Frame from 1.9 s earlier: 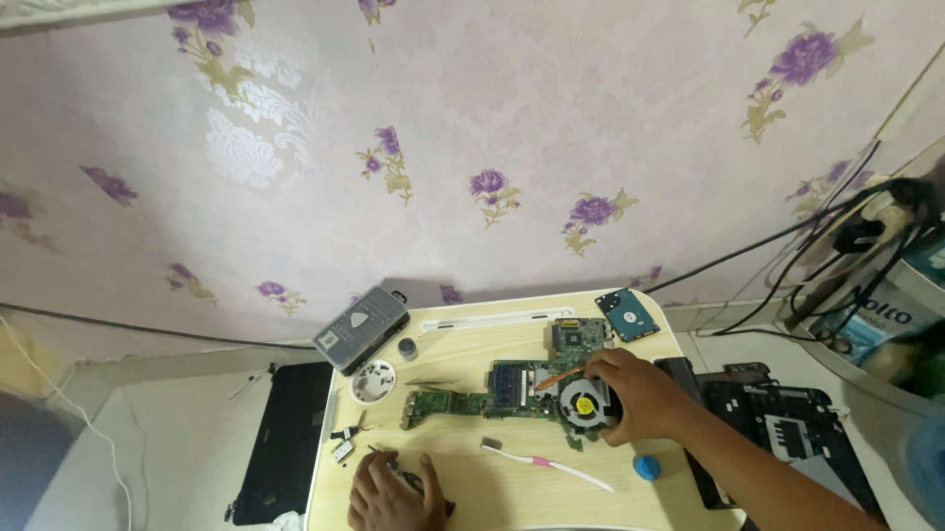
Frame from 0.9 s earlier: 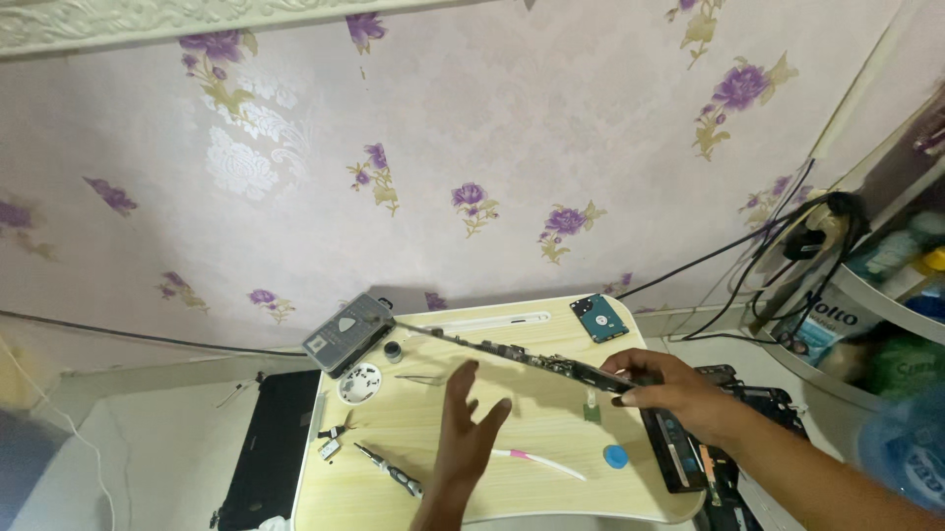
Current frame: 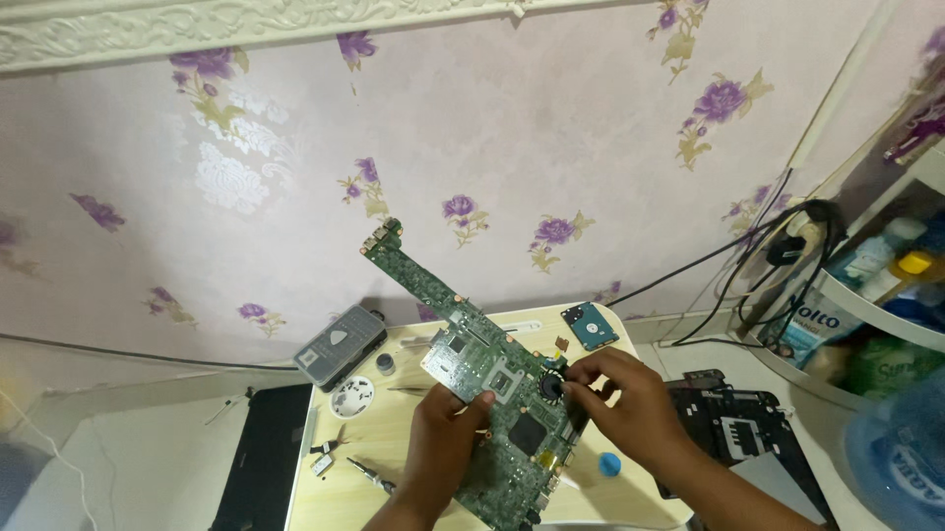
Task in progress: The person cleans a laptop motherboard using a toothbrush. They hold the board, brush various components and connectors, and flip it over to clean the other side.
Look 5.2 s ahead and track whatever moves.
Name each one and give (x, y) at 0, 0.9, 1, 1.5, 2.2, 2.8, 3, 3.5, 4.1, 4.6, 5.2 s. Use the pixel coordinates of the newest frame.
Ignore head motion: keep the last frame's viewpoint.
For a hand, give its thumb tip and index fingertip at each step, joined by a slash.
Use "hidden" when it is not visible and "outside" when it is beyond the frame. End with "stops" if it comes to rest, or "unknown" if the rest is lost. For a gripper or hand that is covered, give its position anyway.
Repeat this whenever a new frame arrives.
green laptop motherboard: (499, 391) (502, 391) (503, 390) (496, 393) (405, 402) (404, 399) (414, 404) (438, 410) (439, 405) (440, 409) (429, 401)
pink and white toothbrush: (500, 452) (500, 452) (500, 452) (500, 452) (500, 452) (523, 368) (459, 369) (446, 370) (444, 357) (444, 370) (484, 345)
small ribbon cable with tape: (561, 351) (565, 369) (565, 376) (554, 388) (540, 430) stops
left hand: (490, 395)/(481, 404) (495, 402)/(486, 407) (496, 404)/(487, 408) (486, 402)/(478, 402) (421, 406)/(393, 419) (426, 405)/(415, 401) (438, 411)/(429, 403) (454, 410)/(440, 417) (455, 403)/(447, 411) (456, 405)/(446, 405) (446, 400)/(438, 405)
right hand: (569, 385)/(569, 379) (554, 379)/(545, 355) (558, 388)/(552, 370) (557, 393)/(566, 388) (537, 438)/(545, 438) (573, 400)/(562, 383) (579, 412)/(550, 350) (567, 418)/(510, 381) (564, 410)/(511, 368) (568, 416)/(512, 374) (557, 391)/(538, 354)

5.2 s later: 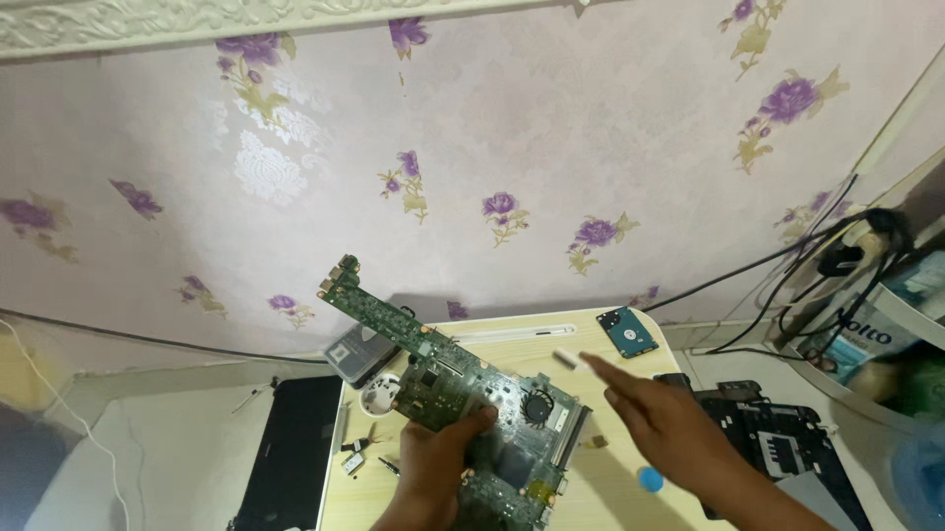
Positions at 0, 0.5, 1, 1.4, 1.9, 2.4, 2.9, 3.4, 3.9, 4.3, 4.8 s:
green laptop motherboard: (475, 410) (443, 412) (491, 422) (543, 432) (535, 431) (514, 422) (518, 423) (519, 422) (519, 423) (522, 428) (525, 429)
pink and white toothbrush: (582, 370) (610, 419) (651, 379) (596, 374) (581, 378) (559, 406) (561, 388) (576, 385) (562, 413) (571, 406) (586, 383)
small ribbon cable with tape: (595, 442) (588, 422) (579, 400) (544, 414) (541, 407) (510, 400) (517, 399) (517, 396) (517, 404) stops
left hand: (495, 410)/(483, 414) (454, 411)/(441, 410) (481, 421)/(486, 411) (543, 407)/(529, 414) (542, 409)/(542, 417) (505, 399)/(508, 406) (506, 400)/(511, 404) (505, 397)/(508, 401) (510, 400)/(511, 408) stops
right hand: (608, 406)/(587, 366) (608, 440)/(608, 436) (601, 403)/(605, 398) (562, 401)/(556, 402) (549, 403)/(542, 392) (615, 435)/(569, 389) (615, 433)/(574, 386) (626, 427)/(589, 379) (623, 457)/(575, 401) (620, 440)/(585, 389) (614, 426)/(592, 382)

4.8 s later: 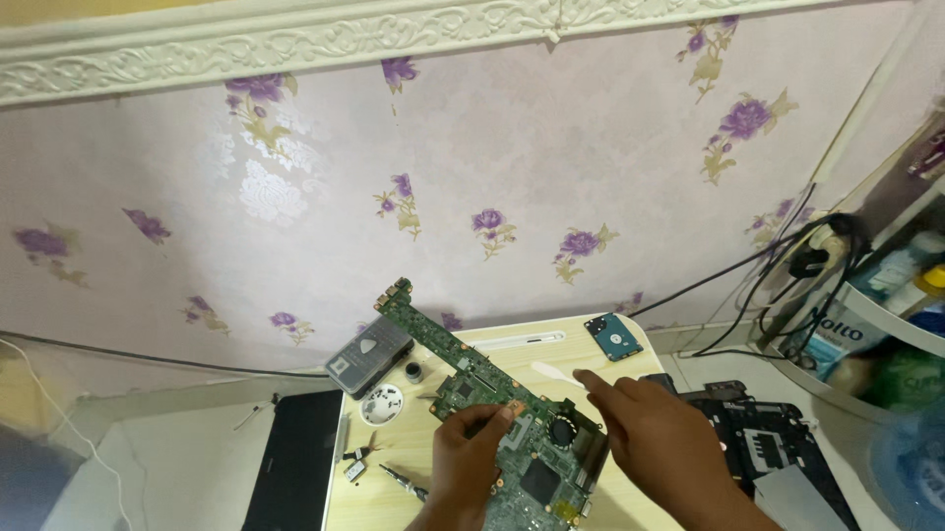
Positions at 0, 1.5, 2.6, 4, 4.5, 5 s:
green laptop motherboard: (517, 428) (512, 437) (518, 451) (513, 445) (513, 443) (518, 436)
pink and white toothbrush: (569, 381) (560, 437) (554, 439) (570, 414) (569, 415) (585, 416)
small ribbon cable with tape: (515, 407) hidden hidden (514, 430) (511, 429) (538, 437)
left hand: (505, 407)/(507, 410) (509, 422)/(511, 423) (516, 432)/(515, 436) (504, 432)/(506, 434) (501, 430)/(505, 429) (529, 444)/(530, 445)
right hand: (598, 421)/(576, 381) (597, 484)/(574, 419) (605, 488)/(564, 415) (645, 461)/(582, 404) (640, 458)/(582, 407) (561, 439)/(549, 433)

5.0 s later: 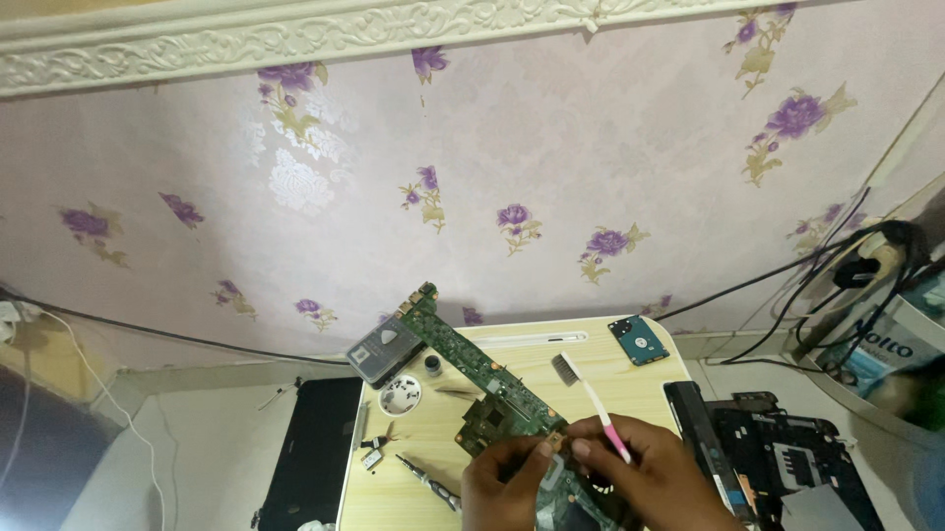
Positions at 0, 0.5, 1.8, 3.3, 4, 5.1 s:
green laptop motherboard: (534, 437) (539, 436) (542, 428) (530, 396) stops
pink and white toothbrush: (605, 422) (625, 412) (630, 422) (572, 365) stops
small ribbon cable with tape: (555, 440) (560, 438) (559, 425) (526, 344) (531, 349) (531, 350)
left hand: (546, 446)/(547, 446) (544, 433)/(560, 437) (553, 441)/(563, 449) (521, 362)/(528, 371) (527, 368)/(531, 374) (525, 374)/(530, 377)
right hand: (580, 444)/(567, 436) (582, 455)/(582, 444) (580, 455)/(582, 447) (601, 380)/(612, 400) (620, 398)/(615, 390) (614, 397)/(608, 387)

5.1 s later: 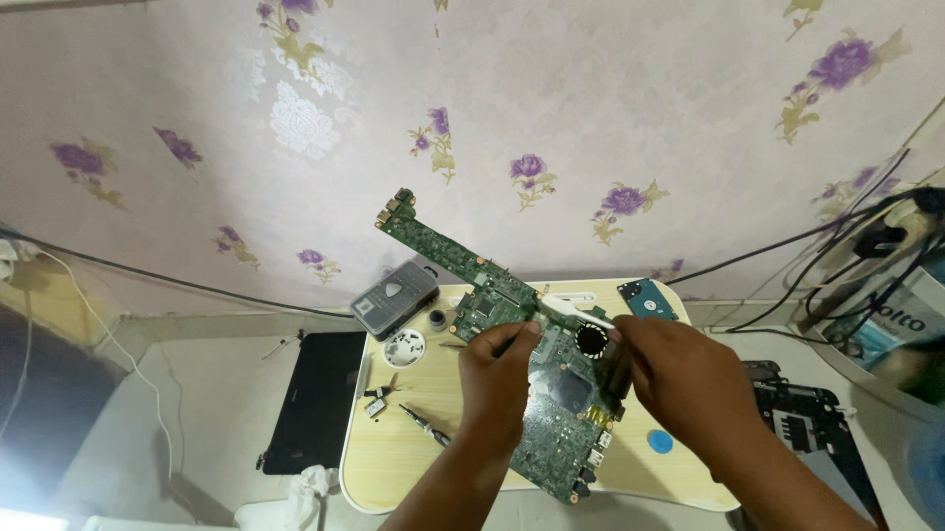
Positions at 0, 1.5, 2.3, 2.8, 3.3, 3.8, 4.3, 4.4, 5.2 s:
green laptop motherboard: (540, 354) (539, 356) (568, 383) (564, 369) (550, 360) (551, 364) stops
pink and white toothbrush: (591, 317) (579, 337) (642, 322) (623, 337) (601, 334) (603, 330) (600, 333) (604, 330) (599, 338)
small ribbon cable with tape: (542, 301) (545, 303) (587, 333) (581, 345) (548, 321) (553, 322) (547, 325) (545, 323) (545, 333)
left hand: (535, 324)/(539, 328) (534, 327)/(537, 328) (574, 354)/(581, 355) (579, 344)/(583, 340) (554, 333)/(558, 331) (559, 335)/(564, 334) (554, 338)/(556, 335) stops
right hand: (626, 351)/(619, 341) (612, 355)/(619, 359) (587, 353)/(588, 351) (577, 372)/(586, 382) (624, 353)/(627, 375) (626, 352)/(639, 368) stops

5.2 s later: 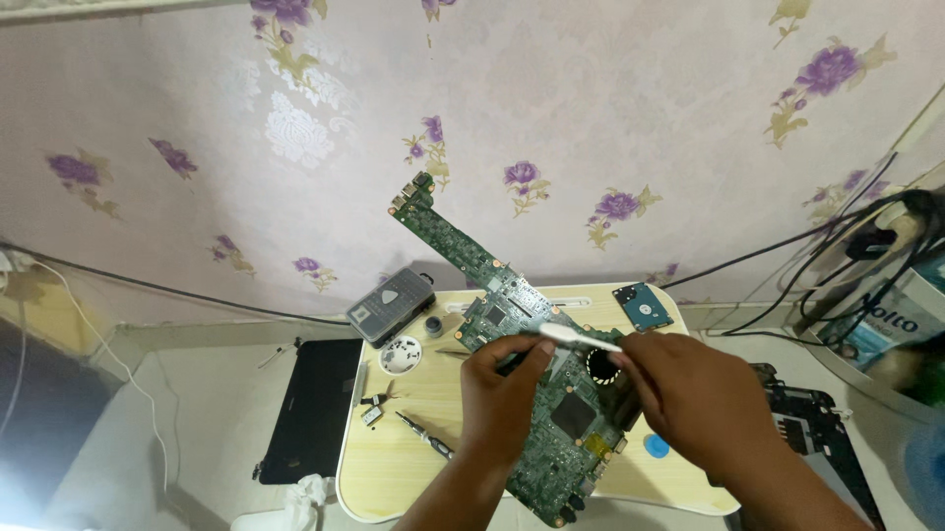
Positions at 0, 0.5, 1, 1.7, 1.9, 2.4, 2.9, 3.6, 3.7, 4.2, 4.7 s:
green laptop motherboard: (543, 375) (566, 395) (561, 390) (561, 415) (561, 417) (558, 421) (557, 420) (548, 418) (549, 421) (551, 425) (555, 428)
pink and white toothbrush: (594, 342) (582, 335) (586, 345) (603, 368) (602, 383) (603, 370) (598, 366) (598, 360) (590, 382) (601, 381) (601, 384)
left hand: (550, 345)/(553, 344) (572, 364)/(573, 368) (568, 359)/(569, 360) (572, 396)/(568, 405) (567, 400)/(567, 409) (567, 405)/(561, 411) (565, 397)/(561, 404) (556, 404)/(550, 408) (557, 403)/(550, 409) (559, 410)/(555, 415) (563, 414)/(557, 421)
right hand: (617, 361)/(635, 370) (608, 357)/(632, 368) (616, 372)/(634, 375) (624, 381)/(649, 383) (622, 389)/(651, 391) (625, 382)/(654, 382) (621, 379)/(656, 381) (615, 388)/(643, 387) (614, 390)/(643, 387) (624, 390)/(656, 390) (626, 391)/(656, 390)

